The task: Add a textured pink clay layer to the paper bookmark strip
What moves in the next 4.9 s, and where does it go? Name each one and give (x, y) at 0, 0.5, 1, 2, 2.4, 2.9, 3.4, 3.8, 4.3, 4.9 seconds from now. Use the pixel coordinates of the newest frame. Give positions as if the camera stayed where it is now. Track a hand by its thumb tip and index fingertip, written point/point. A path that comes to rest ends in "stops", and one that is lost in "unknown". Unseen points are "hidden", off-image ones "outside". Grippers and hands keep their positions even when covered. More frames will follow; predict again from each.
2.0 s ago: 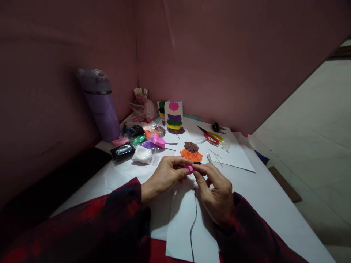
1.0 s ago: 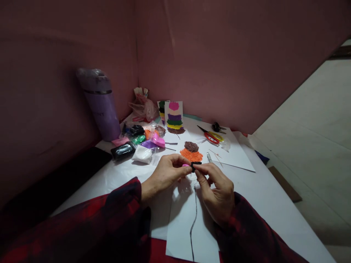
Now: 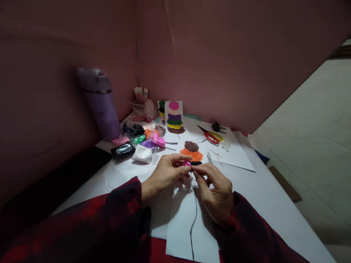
left hand: (196, 167)/(194, 160) (197, 167)/(194, 166) (195, 168)/(190, 166) (193, 167)/(193, 164) (196, 168)/(192, 164) (193, 170)/(194, 164) (193, 170)/(193, 165) (193, 170)/(193, 168) (194, 169)/(190, 164) (196, 166)/(189, 168)

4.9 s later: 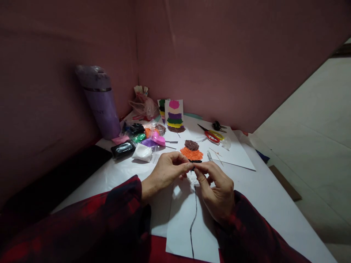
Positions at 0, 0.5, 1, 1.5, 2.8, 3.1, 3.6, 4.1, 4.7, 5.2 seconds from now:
left hand: (196, 164)/(190, 166) (194, 169)/(193, 165) (192, 169)/(193, 162) (195, 168)/(191, 161) (193, 168)/(193, 164) (195, 166)/(193, 164) (194, 169)/(193, 164) stops

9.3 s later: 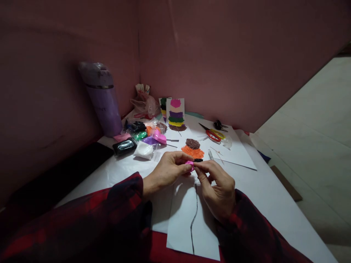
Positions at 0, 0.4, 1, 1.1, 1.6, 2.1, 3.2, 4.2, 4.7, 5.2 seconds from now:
small pink clay lump: (190, 165) (190, 167) (187, 171) (187, 171) (189, 165) stops

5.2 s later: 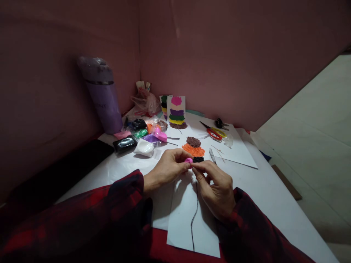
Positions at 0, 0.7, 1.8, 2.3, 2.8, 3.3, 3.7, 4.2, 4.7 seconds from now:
small pink clay lump: (189, 161) (185, 168) (189, 161) (189, 161) (187, 165) (188, 161) (191, 161) (190, 161) (188, 160)
left hand: (195, 164)/(193, 162) (195, 159)/(193, 161) (192, 161)/(192, 156) (194, 159)/(192, 158) (194, 159)/(193, 160) (194, 160)/(191, 156) (194, 161)/(193, 154) (192, 161)/(195, 159) (195, 161)/(193, 155)

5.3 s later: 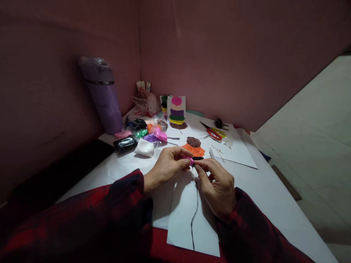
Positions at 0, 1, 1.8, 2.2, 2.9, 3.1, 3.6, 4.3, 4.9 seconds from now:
small pink clay lump: (191, 161) (189, 159) (191, 163) (187, 168) (187, 159) (185, 159) (190, 161) stops

